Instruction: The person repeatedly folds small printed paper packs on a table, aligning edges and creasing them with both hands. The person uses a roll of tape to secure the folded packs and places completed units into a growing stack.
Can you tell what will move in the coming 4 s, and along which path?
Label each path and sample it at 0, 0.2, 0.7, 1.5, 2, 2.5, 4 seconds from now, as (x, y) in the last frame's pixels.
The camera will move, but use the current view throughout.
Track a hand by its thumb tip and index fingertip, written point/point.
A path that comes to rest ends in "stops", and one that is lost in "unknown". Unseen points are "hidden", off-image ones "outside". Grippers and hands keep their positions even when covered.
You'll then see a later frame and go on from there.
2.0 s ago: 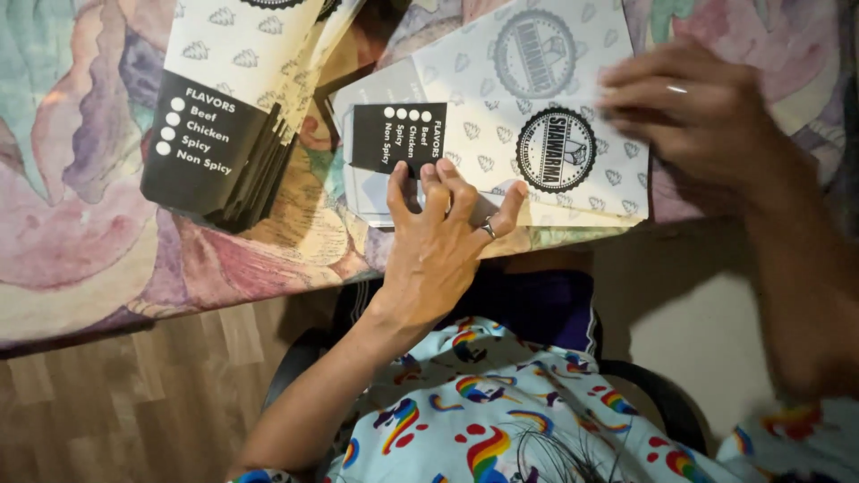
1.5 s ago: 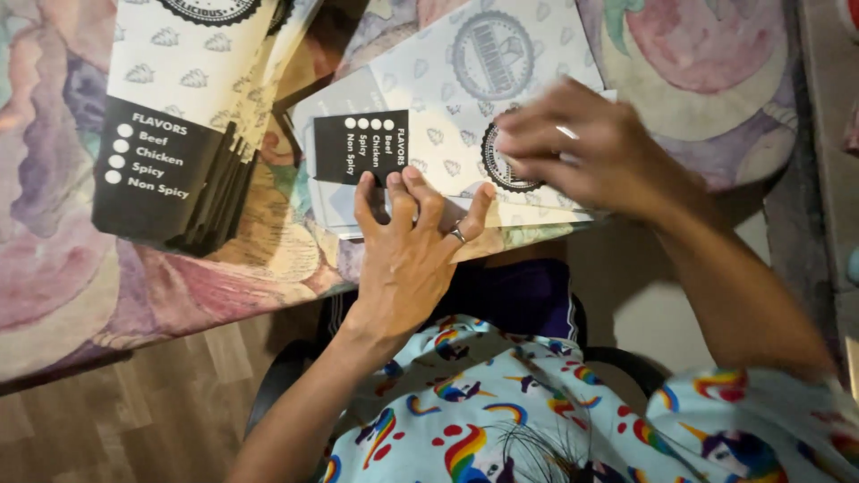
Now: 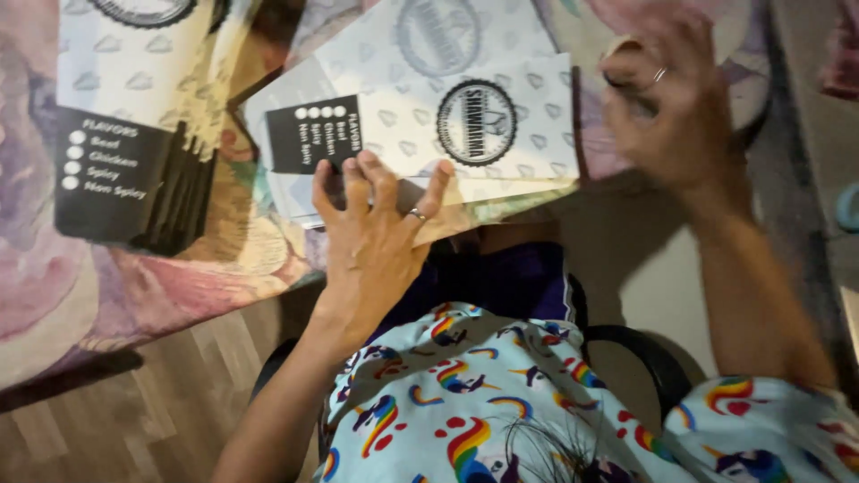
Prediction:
small round white jar with brown top: (624, 62) (628, 62) (626, 60) (348, 116) (634, 59) (639, 63) (633, 68)
printed shawarma paper wrapper: (427, 129) (425, 128) (426, 129) (418, 133) (426, 137) (97, 121) (97, 121)
printed shawarma paper wrapper: (403, 67) (403, 67) (403, 67) (403, 67) (403, 67) (403, 67) (412, 112)
left hand: (420, 230)/(446, 161) (420, 228)/(446, 163) (446, 244)/(445, 163) (398, 211)/(441, 169) (388, 202)/(446, 157) (366, 109)/(460, 85) (324, 234)/(261, 134)
right hand: (615, 79)/(610, 70) (535, 178)/(536, 174) (596, 83)/(616, 51) (346, 145)/(335, 134) (613, 58)/(619, 40) (615, 63)/(621, 43) (550, 198)/(561, 111)

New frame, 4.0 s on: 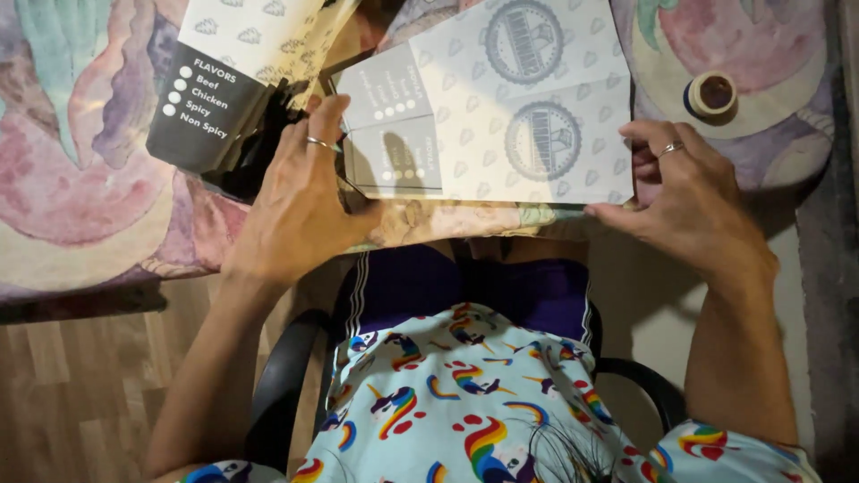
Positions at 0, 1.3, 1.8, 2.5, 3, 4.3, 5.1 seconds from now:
left hand: (381, 205)/(347, 101) (390, 195)/(369, 157) (390, 202)/(364, 160) (385, 194)/(366, 160) (392, 190)/(368, 164) (392, 183)/(362, 168) (402, 192)/(386, 177)
right hand: (596, 213)/(623, 132) (577, 214)/(600, 156) (511, 200)/(517, 181) (509, 197)/(516, 181) (510, 186)/(521, 182) (498, 200)/(513, 180) (507, 176)/(514, 179)

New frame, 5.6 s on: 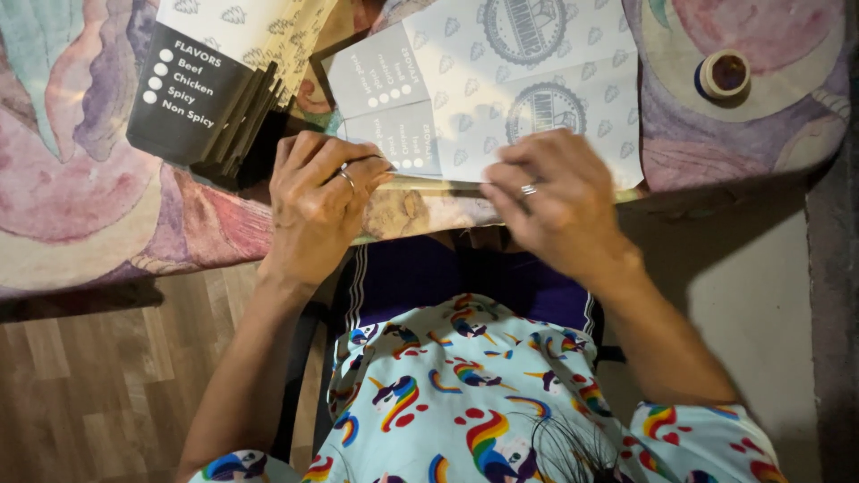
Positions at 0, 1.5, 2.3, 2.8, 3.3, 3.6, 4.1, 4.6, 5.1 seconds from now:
left hand: (388, 164)/(386, 164) (378, 156)/(352, 165) (380, 163)/(400, 171) (417, 213)/(430, 168) (464, 233)/(469, 168) (451, 261)/(476, 165) (450, 256)/(501, 167) (441, 256)/(506, 169) (441, 238)/(513, 170)
right hand: (478, 179)/(494, 181) (453, 164)/(458, 161) (460, 169)/(455, 159) (495, 162)/(500, 168) (505, 170)/(506, 162) (504, 171)/(535, 171) (539, 167)/(549, 165) (560, 175)/(578, 169) (568, 164)/(578, 161)

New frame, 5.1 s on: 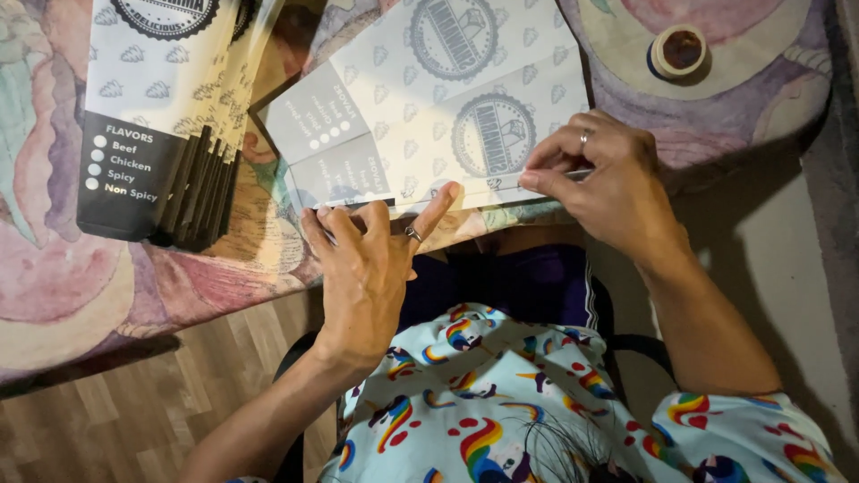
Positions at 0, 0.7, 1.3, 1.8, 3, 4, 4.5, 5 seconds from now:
small round white jar with brown top: (676, 52) (676, 52) (660, 65) (573, 181) (534, 183) (397, 214) (367, 209) (364, 203)
left hand: (412, 262)/(457, 194) (355, 227)/(450, 189) (365, 229)/(452, 190) (365, 231)/(449, 187) (375, 228)/(448, 184) (375, 231)/(376, 204) (370, 238)/(372, 198) (402, 226)/(380, 192)
right hand: (520, 174)/(529, 170) (573, 164)/(584, 159) (635, 74)/(649, 55) (550, 195)/(562, 179) (513, 202)/(524, 191) (387, 238)/(388, 217) (367, 217)/(343, 170) (439, 217)/(429, 201)

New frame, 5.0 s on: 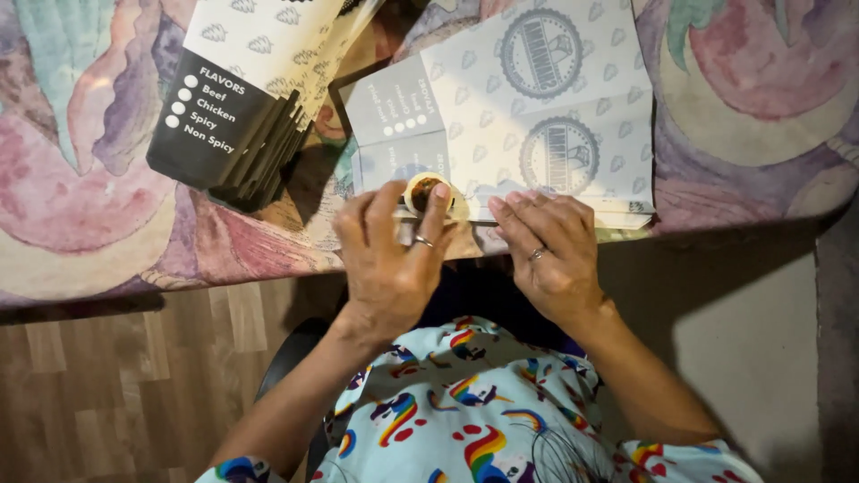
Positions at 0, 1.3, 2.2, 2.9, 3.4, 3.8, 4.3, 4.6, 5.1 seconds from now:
small round white jar with brown top: (428, 196) (456, 202) hidden hidden (311, 191) stops
left hand: (461, 225)/(447, 188) (470, 224)/(471, 215) (387, 197)/(393, 192) (394, 176)/(396, 180) (460, 244)/(447, 216) (465, 251)/(447, 215) (476, 227)/(454, 173) (483, 233)/(451, 174) (487, 235)/(454, 171)
right hand: (493, 223)/(489, 206) (495, 216)/(491, 203) (494, 204)/(496, 207) (490, 203)/(497, 200) (515, 176)/(528, 179) (491, 182)/(505, 195) (478, 189)/(497, 197) (503, 33)/(522, 47) (491, 9)/(488, 10)

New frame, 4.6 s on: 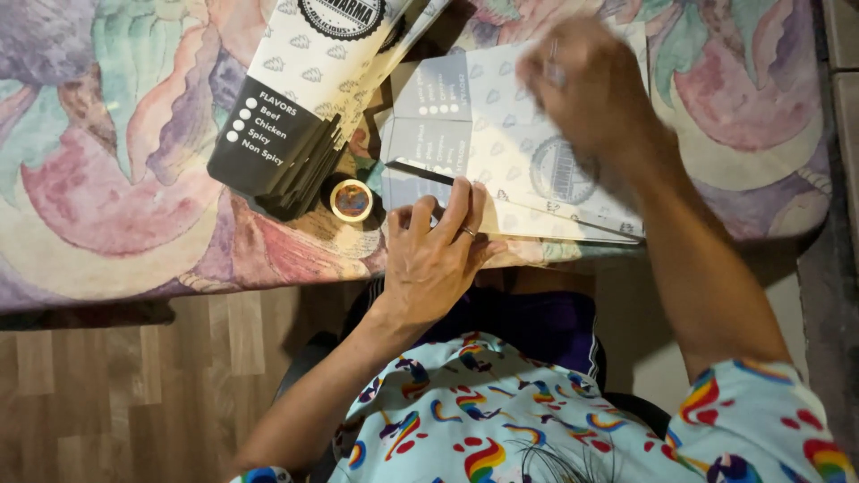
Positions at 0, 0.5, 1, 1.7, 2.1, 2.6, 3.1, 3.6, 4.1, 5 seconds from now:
printed shawarma paper wrapper: (521, 129) (520, 129) (523, 155) (521, 162) stops
left hand: (506, 240)/(477, 187) (509, 242)/(479, 185) (504, 235)/(475, 193) (450, 184)/(451, 184) (448, 175)/(449, 180) (451, 175)/(438, 191) (455, 174)/(449, 181) (459, 180)/(460, 185) stops
right hand: (522, 69)/(538, 80) (511, 49)/(507, 50) (517, 171)/(517, 173) (498, 189)/(503, 191) (535, 202)/(531, 204) (596, 222)/(595, 220) (599, 225)/(594, 215) (592, 220)/(591, 211) (628, 224)/(593, 207) (619, 222)/(613, 218)

